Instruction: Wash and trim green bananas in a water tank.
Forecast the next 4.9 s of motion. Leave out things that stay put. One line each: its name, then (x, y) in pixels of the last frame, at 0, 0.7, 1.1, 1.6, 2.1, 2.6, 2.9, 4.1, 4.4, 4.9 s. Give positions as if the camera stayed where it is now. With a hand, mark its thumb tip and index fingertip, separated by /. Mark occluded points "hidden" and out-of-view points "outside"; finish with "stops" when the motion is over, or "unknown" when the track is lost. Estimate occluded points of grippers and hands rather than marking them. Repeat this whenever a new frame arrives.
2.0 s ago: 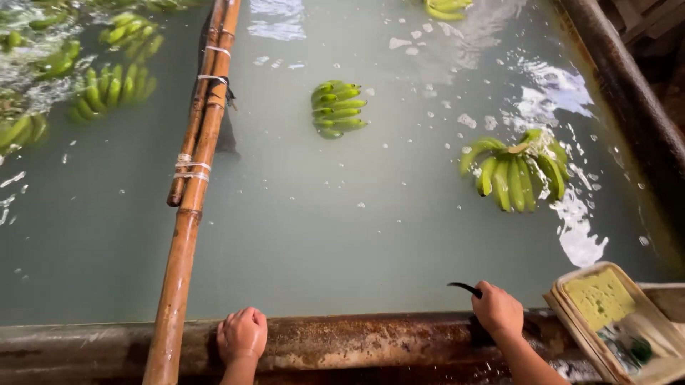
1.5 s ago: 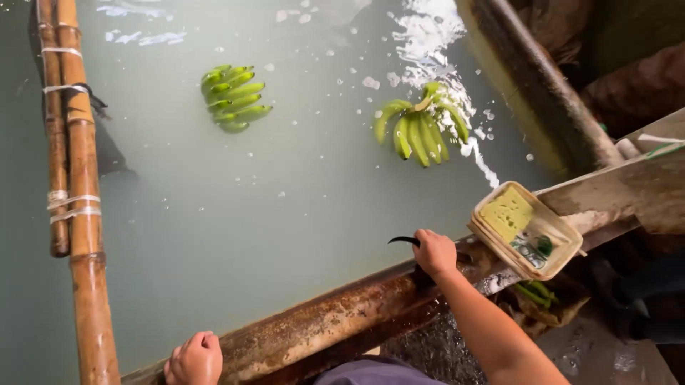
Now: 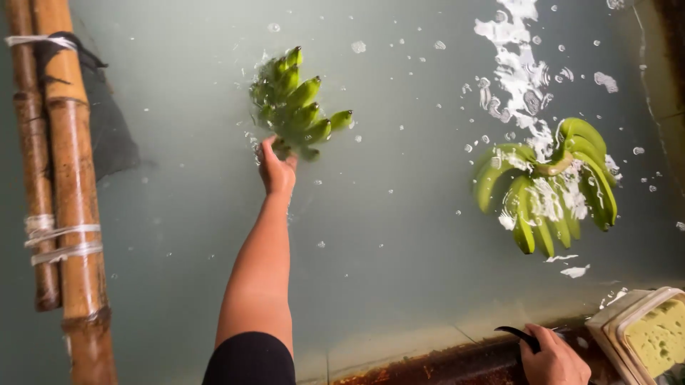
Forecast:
curved black knife: (527, 338) (521, 337) (526, 347) (490, 307) (387, 333) (385, 358) (385, 270) (444, 310) (409, 320) (432, 306)
small green banana bunch: (296, 107) (317, 257) (335, 308) outside outside outside outside outside outside outside
left hand: (292, 156)/(276, 136) (310, 215)/(290, 203) (314, 243)/(307, 240) (243, 308)/(275, 274) (248, 301)/(286, 277) (242, 305)/(288, 290) (249, 311)/(299, 309) (256, 296)/(290, 269) (314, 267)/(301, 275) (341, 333)/(331, 325)
right hand: (522, 341)/(531, 325) (520, 342)/(527, 332) (526, 352)/(531, 341) (498, 321)/(501, 313) (359, 312)/(352, 315) (360, 343)/(366, 351) (364, 295)/(368, 280) (431, 286)/(433, 274) (397, 318)/(387, 302) (436, 310)/(431, 297)

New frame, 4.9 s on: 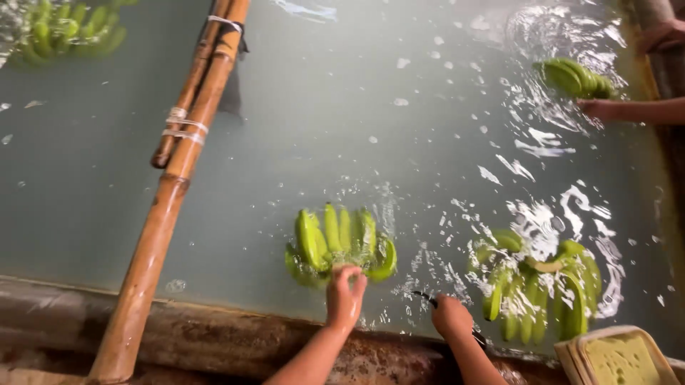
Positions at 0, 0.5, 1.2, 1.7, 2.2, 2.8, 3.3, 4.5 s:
curved black knife: (437, 304) (443, 305) (425, 248) (511, 304) (514, 305) (473, 298) (432, 292) (384, 285)
small green banana bunch: (339, 246) (342, 242) (350, 211) (330, 202) (291, 187) stops
splayed green banana bunch: (537, 284) (537, 284) (537, 284) (540, 270) (550, 274) (455, 232) (410, 229) (384, 226)
left hand: (364, 277)/(358, 271) (343, 251)/(335, 254) (353, 237)/(349, 233) (274, 234)/(289, 220) (264, 250)/(261, 249) (299, 247)/(298, 244) (412, 266)/(399, 239) (367, 267)/(368, 247)
right hand: (440, 306)/(437, 297) (443, 310)/(444, 305) (409, 230)/(415, 222) (527, 258)/(554, 270) (535, 267)/(545, 272) (458, 255)/(462, 240) (431, 283)/(421, 284) (380, 266)/(375, 277)

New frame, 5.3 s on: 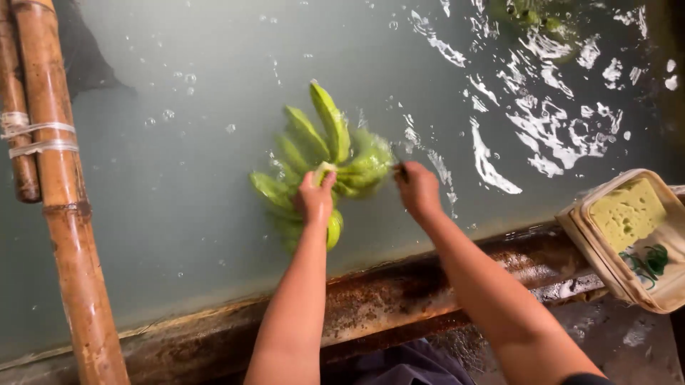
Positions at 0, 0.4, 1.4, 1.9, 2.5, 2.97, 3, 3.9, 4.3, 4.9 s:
curved black knife: (401, 169) (379, 171) (303, 179) (355, 95) (356, 183) (374, 168) (375, 167) (442, 161) (420, 157) (379, 150)
splayed green banana bunch: (319, 166) (309, 192) (315, 188) (307, 190) (285, 183) (285, 161) (286, 160) (305, 149) (309, 155) (310, 175)
left hand: (335, 172)/(322, 173) (271, 186)/(281, 182) (270, 185)/(276, 173) (263, 190)/(275, 176) (258, 204)/(276, 186) (259, 183)/(274, 169) (259, 180)/(274, 166) (197, 191)/(190, 192) (260, 190)/(259, 185) (293, 193)/(295, 193)
right hand: (396, 175)/(396, 166) (563, 335)/(566, 332) (271, 200)/(258, 187) (341, 99)/(343, 83) (348, 179)/(349, 171) (369, 168)/(374, 178) (368, 165)/(375, 181) (431, 165)/(429, 165) (325, 180)/(326, 153) (317, 186)/(315, 179)

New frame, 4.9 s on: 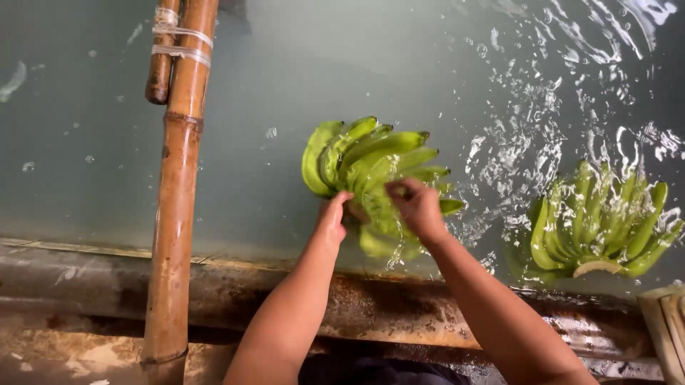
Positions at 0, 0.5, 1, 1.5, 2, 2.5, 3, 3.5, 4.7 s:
curved black knife: (462, 178) (430, 158) (467, 177) (462, 126) (482, 141) (513, 196) (539, 242) (523, 244) (558, 285)
splayed green banana bunch: (375, 180) (380, 184) (381, 191) (394, 173) (364, 158) (281, 153) (22, 67) stops
wide green banana bunch: (601, 222) (601, 222) (601, 222) (601, 222) (601, 222) (552, 221) (534, 211) (486, 205) (398, 190)
left hand: (351, 192)/(349, 192) (357, 197)/(346, 181) (334, 175)/(341, 177) (348, 174)/(350, 181) (331, 170)/(330, 172) (232, 198)/(244, 192) (231, 200)/(217, 193) (470, 260)/(474, 223) (344, 191)/(356, 191)
right hand: (389, 194)/(388, 186) (408, 160)/(412, 143) (441, 199)/(451, 152) (440, 127)/(453, 122) (457, 146)/(476, 139) (546, 265)/(562, 250) (532, 248)/(535, 234) (512, 246)/(518, 231) (561, 289)/(563, 288)

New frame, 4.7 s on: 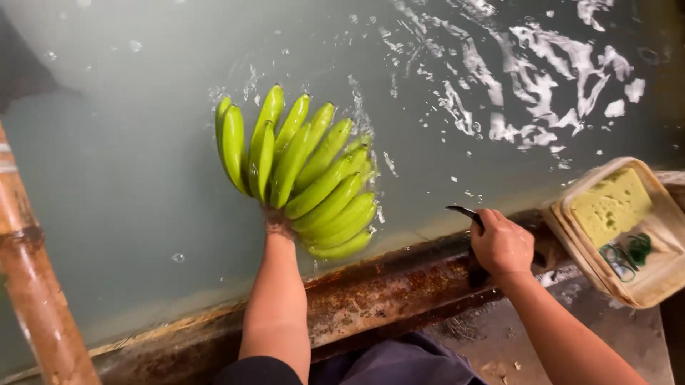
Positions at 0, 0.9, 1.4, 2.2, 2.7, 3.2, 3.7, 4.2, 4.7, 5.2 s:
curved black knife: (473, 216) (474, 210) (473, 214) (473, 200) (481, 198) (475, 192) stops
wide green banana bunch: (300, 171) (300, 157) (309, 135) (270, 173) (259, 170) (90, 208) outside outside outside hidden
left hand: (255, 188)/(272, 180) (272, 180)/(287, 165) (318, 150)/(306, 149) (331, 236)/(292, 215) (248, 188)/(243, 192) (90, 232)/(120, 223) (207, 277)/(182, 267) (192, 271)/(192, 267) (197, 274)/(197, 274) (196, 273)/(197, 273)
right hand: (475, 220)/(478, 216) (478, 215)/(482, 213) (476, 217)/(482, 217) (477, 208)/(481, 204) (483, 204)/(488, 204) (478, 199)/(483, 198) (481, 199)/(484, 195) (477, 202)/(483, 202) (479, 198)/(484, 197) (478, 197)/(485, 196)

